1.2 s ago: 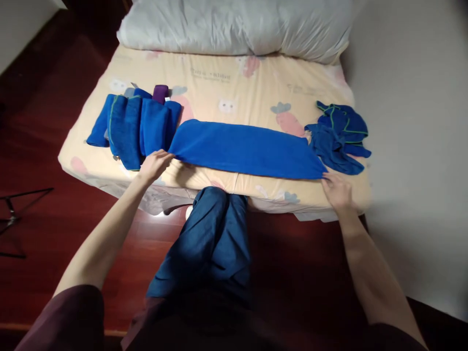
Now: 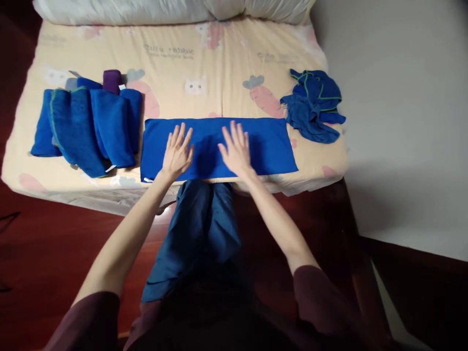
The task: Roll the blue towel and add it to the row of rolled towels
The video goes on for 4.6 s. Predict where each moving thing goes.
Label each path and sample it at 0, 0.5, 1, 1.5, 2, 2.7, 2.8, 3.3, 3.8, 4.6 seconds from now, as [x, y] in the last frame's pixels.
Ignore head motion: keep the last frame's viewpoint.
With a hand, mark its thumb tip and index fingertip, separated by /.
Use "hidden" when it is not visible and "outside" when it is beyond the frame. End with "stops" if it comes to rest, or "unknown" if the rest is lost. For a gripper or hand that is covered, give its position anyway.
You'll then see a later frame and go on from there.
left hand: [192, 150]/[191, 131] [197, 159]/[195, 146] [167, 160]/[161, 147] [188, 153]/[184, 140] [174, 131]/[163, 121] [164, 123]/[156, 113] [165, 122]/[156, 113] [168, 142]/[157, 128] [162, 166]/[158, 153] [208, 226]/[211, 211]
right hand: [222, 149]/[223, 130] [209, 157]/[211, 144] [276, 153]/[284, 145] [241, 145]/[243, 131] [229, 132]/[230, 120] [280, 120]/[281, 111] [282, 119]/[283, 111] [289, 133]/[294, 124] [264, 182]/[262, 175] [227, 180]/[223, 177]

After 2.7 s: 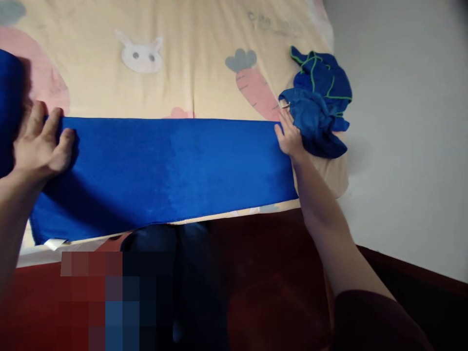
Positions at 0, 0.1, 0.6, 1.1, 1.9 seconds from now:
left hand: [73, 130]/[57, 107] [73, 129]/[57, 107] [81, 173]/[56, 142] [71, 223]/[65, 191] [171, 317]/[175, 288]
right hand: [276, 126]/[278, 113] [278, 124]/[280, 111] [289, 146]/[293, 132] [259, 236]/[255, 218] [201, 232]/[196, 228]

